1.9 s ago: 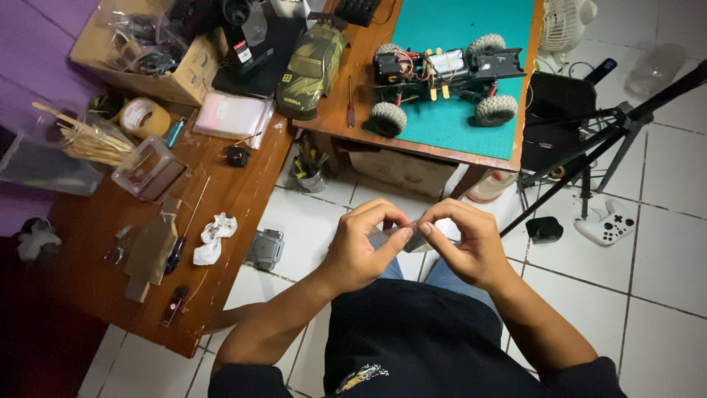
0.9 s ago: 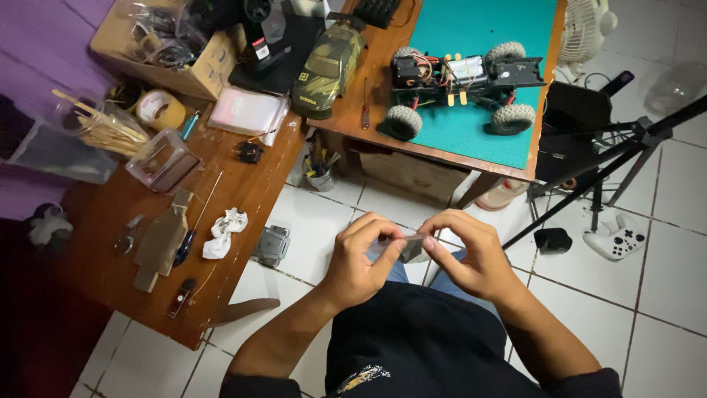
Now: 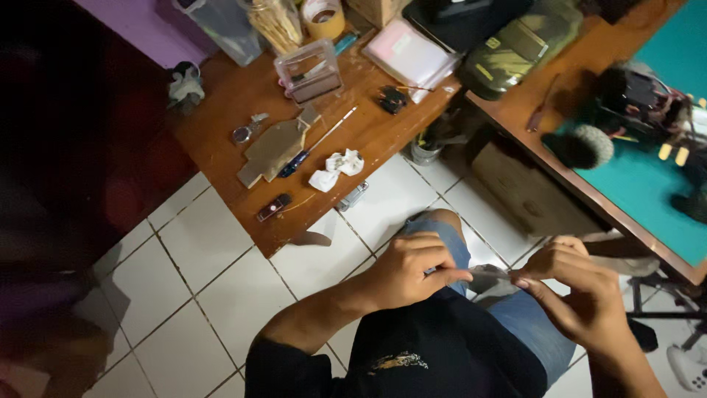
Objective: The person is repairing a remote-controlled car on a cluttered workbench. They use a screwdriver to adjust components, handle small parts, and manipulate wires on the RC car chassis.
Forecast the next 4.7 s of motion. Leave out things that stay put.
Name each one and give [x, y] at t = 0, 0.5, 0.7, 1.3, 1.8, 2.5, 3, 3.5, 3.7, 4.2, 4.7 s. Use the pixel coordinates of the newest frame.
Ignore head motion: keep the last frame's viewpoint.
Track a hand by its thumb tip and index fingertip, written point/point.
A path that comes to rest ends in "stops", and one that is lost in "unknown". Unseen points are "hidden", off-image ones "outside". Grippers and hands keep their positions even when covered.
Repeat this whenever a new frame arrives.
small clear plastic bag: [488, 277] [409, 166] [404, 141] outside hidden hidden hidden hidden hidden hidden hidden
crumpled white tissue: [336, 169] [336, 169] [336, 169] [336, 169] [336, 169] [473, 215] [468, 212] [341, 128] [339, 124] [329, 141] [329, 141]
RC car chassis with four wheels: [663, 119] [663, 119] [663, 119] [663, 119] [663, 119] [663, 119] [663, 119] [663, 119] [663, 119] [663, 119] [583, 228]
black rectangular servo: hidden hidden hidden hidden hidden hidden hidden hidden hidden [619, 99] [606, 117]
left hand: [467, 279]/[447, 273] [402, 167]/[393, 158] [388, 122]/[384, 124] outside [345, 66]/[342, 67] [471, 227]/[463, 228] [464, 230]/[458, 231] [352, 141]/[343, 137] [355, 140]/[330, 119] [547, 117]/[552, 99] [596, 118]/[604, 97]
right hand: [519, 281]/[521, 278] [435, 167]/[432, 164] [445, 132]/[440, 122] [491, 231]/[492, 221] [502, 231]/[502, 223] [468, 224]/[461, 223] [482, 233]/[466, 246] [542, 267]/[531, 261] [554, 268]/[544, 261] [615, 220]/[616, 209] [658, 137]/[679, 113]

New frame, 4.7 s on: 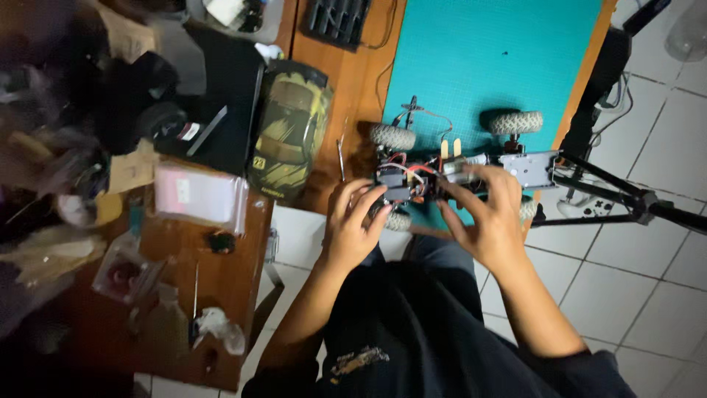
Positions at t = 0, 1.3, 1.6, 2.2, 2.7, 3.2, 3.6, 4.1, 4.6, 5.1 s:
RC car chassis with four wheels: [464, 175] [477, 180] [473, 180] [474, 177] [472, 175] [473, 175] stops
black rectangular servo: [397, 193] [406, 194] [404, 194] [406, 196] [404, 194] [405, 196] [408, 197] stops
left hand: [388, 208]/[381, 189] [399, 212]/[396, 190] [398, 211]/[395, 190] [398, 212]/[394, 191] [398, 212]/[393, 190] [398, 212]/[394, 191] [399, 207]/[397, 192] [401, 208]/[399, 192] [403, 207]/[401, 192] [404, 207]/[405, 193]
right hand: [442, 207]/[445, 184] [433, 210]/[436, 181] [432, 210]/[435, 179] [430, 201]/[437, 173] [427, 206]/[431, 174] [430, 209]/[433, 180] [461, 228]/[468, 204] [489, 240]/[495, 224] [470, 251]/[469, 236] [466, 251]/[465, 238]

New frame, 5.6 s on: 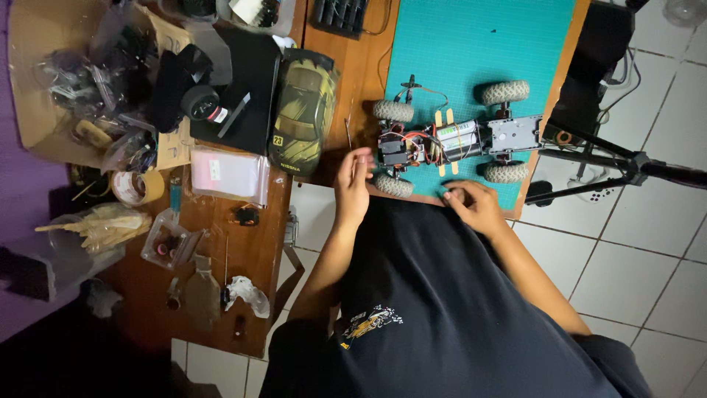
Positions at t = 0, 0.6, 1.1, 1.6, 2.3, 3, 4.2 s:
left hand: [364, 158]/[371, 152] [382, 161]/[381, 151] [389, 172]/[385, 165] [389, 174]/[387, 168] [389, 173]/[386, 169] [385, 174]/[384, 169] [397, 168]/[389, 162]
right hand: [448, 194]/[449, 186] [450, 192]/[453, 186] [448, 194]/[452, 185] [434, 198]/[437, 191] [402, 181]/[406, 161] [402, 184]/[390, 151] [490, 208]/[489, 197]

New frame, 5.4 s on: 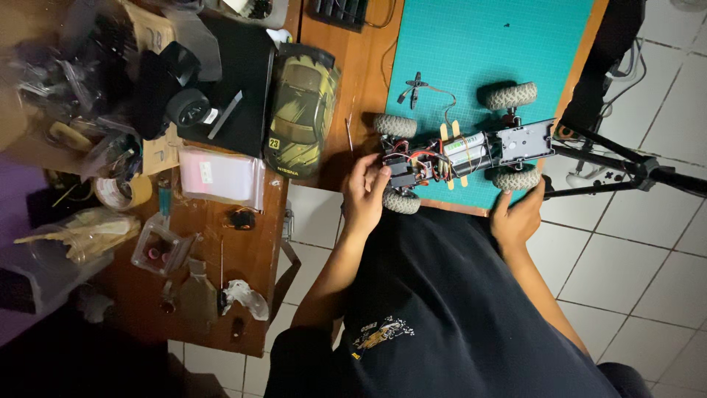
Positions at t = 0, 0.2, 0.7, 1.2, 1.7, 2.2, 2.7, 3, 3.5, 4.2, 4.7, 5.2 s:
left hand: [387, 168]/[382, 158] [391, 168]/[382, 157] [387, 163]/[380, 156] [395, 161]/[384, 156] [391, 166]/[370, 153] [401, 192]/[400, 175] [404, 187]/[397, 169] [399, 182]/[393, 169] [400, 187]/[396, 177] [391, 173]/[385, 169] [396, 186]/[380, 175] [385, 191]/[371, 183]
right hand: [506, 189]/[541, 175] [506, 190]/[542, 175] [507, 189]/[542, 176] [507, 189]/[542, 176] [507, 189]/[541, 175] [506, 189]/[541, 176] [504, 190]/[540, 178] [505, 190]/[540, 177] [492, 212]/[524, 195] [453, 196]/[457, 171] [433, 190]/[422, 156] [434, 182]/[423, 154]

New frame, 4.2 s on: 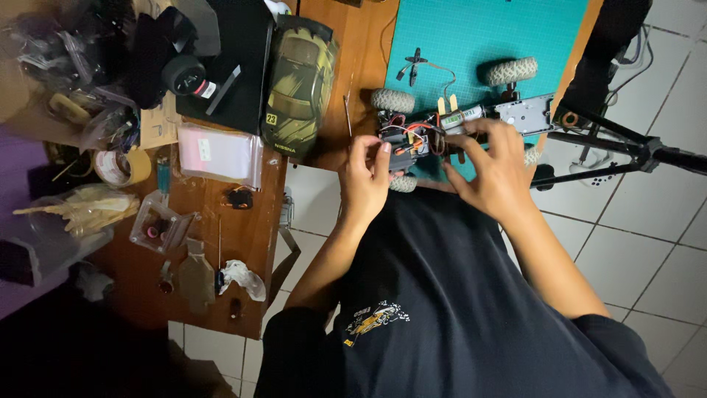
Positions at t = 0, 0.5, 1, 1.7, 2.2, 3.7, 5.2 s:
RC car chassis with four wheels: [464, 126] [459, 127] [456, 129] [448, 129] [454, 134] [470, 127] [468, 133]
long screwdriver with dark blue handle: [220, 260] [220, 260] [220, 260] hidden hidden [348, 161] [387, 162]
left hand: [387, 146]/[382, 143] [393, 160]/[377, 150] [381, 167]/[368, 159] [222, 241]/[219, 242] [219, 259]/[218, 259] [322, 179]/[336, 156] [379, 179]/[366, 169]
right hand: [449, 168]/[453, 142] [429, 164]/[418, 128] [431, 157]/[420, 127] [425, 154]/[417, 122] [421, 162]/[410, 130] [446, 181]/[442, 171] [437, 168]/[438, 150]

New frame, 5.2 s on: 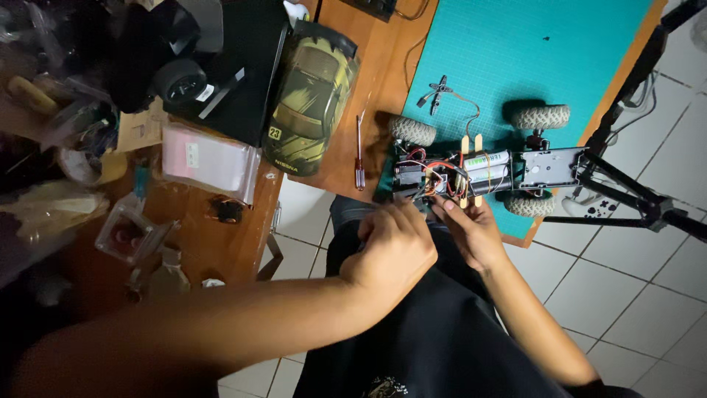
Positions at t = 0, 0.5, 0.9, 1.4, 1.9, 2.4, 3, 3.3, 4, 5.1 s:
long screwdriver with dark blue handle: [407, 206] [412, 200] [406, 199] [403, 200] [400, 199] [378, 199] [376, 198] [390, 214] [398, 235] [414, 248]
left hand: [397, 226]/[384, 213] [380, 213]/[375, 204] [374, 205]/[370, 190] [373, 200]/[370, 191] [371, 204]/[371, 189] [355, 217]/[368, 195] [354, 215]/[363, 195] [366, 229]/[365, 210] [372, 265]/[377, 241] [401, 267]/[398, 255]
right hand: [448, 205]/[451, 186] [449, 201]/[451, 190] [451, 199]/[452, 193] [451, 196]/[450, 188] [450, 193]/[450, 184] [450, 195]/[450, 183] [449, 197]/[450, 184] [445, 194]/[444, 183] stops

